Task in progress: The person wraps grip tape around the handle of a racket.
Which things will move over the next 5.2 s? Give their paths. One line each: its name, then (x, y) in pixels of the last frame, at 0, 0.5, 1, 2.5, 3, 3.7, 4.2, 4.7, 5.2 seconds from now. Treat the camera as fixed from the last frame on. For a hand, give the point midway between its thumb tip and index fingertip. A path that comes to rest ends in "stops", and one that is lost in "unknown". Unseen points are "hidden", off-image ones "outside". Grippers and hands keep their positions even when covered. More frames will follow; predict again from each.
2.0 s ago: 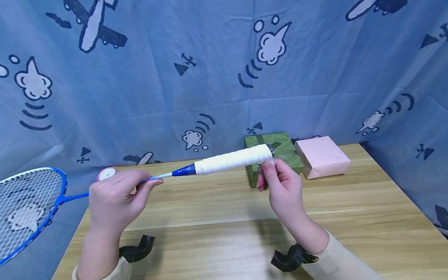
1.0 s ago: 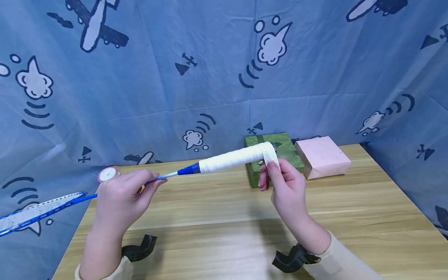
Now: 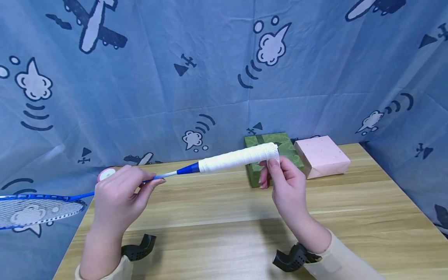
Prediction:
blue and white badminton racket: (154, 178) (154, 183) (154, 185) (159, 181) (157, 184) (163, 182) (159, 184) (154, 187) (159, 186)
left hand: (166, 180) (169, 182) (169, 187) (171, 185) (172, 188) (177, 185) stops

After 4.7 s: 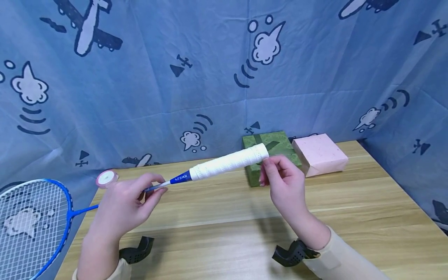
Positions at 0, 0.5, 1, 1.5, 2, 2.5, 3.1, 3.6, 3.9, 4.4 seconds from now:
blue and white badminton racket: (150, 188) (155, 186) (156, 187) (155, 192) (154, 191) (154, 187) (151, 184) (151, 180) (155, 177) (163, 174)
white grip tape: (229, 162) (229, 162) (230, 162) (233, 170) (233, 170) (232, 169) (235, 167) (246, 165) (253, 161) (267, 157)
left hand: (173, 187) (173, 188) (174, 189) (177, 193) (179, 192) (178, 188) (170, 185) (165, 182) (160, 180) (153, 179)
right hand: (270, 164) (270, 163) (272, 158) (270, 153) (269, 154) (267, 155) (272, 153) (283, 150) (289, 145) (304, 140)

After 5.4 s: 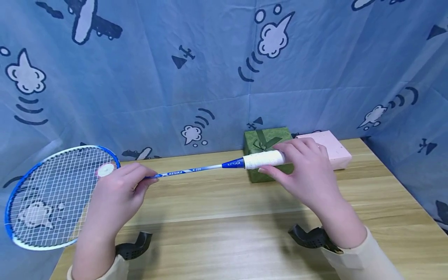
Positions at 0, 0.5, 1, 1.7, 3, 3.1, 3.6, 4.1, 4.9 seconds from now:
blue and white badminton racket: (175, 173) (179, 173) (190, 181) (200, 190) (208, 204) (209, 205) (211, 209) (212, 211) (215, 211)
white grip tape: (278, 158) (279, 159) (283, 167) (292, 180) (291, 194) (291, 195) (293, 201) stops
left hand: (166, 176) (170, 178) (181, 186) (189, 193) (201, 208) (202, 209) (204, 213) (205, 214) (207, 215)
right hand: (276, 159) (276, 163) (280, 170) (288, 182) (290, 196) (290, 197) (292, 203) stops

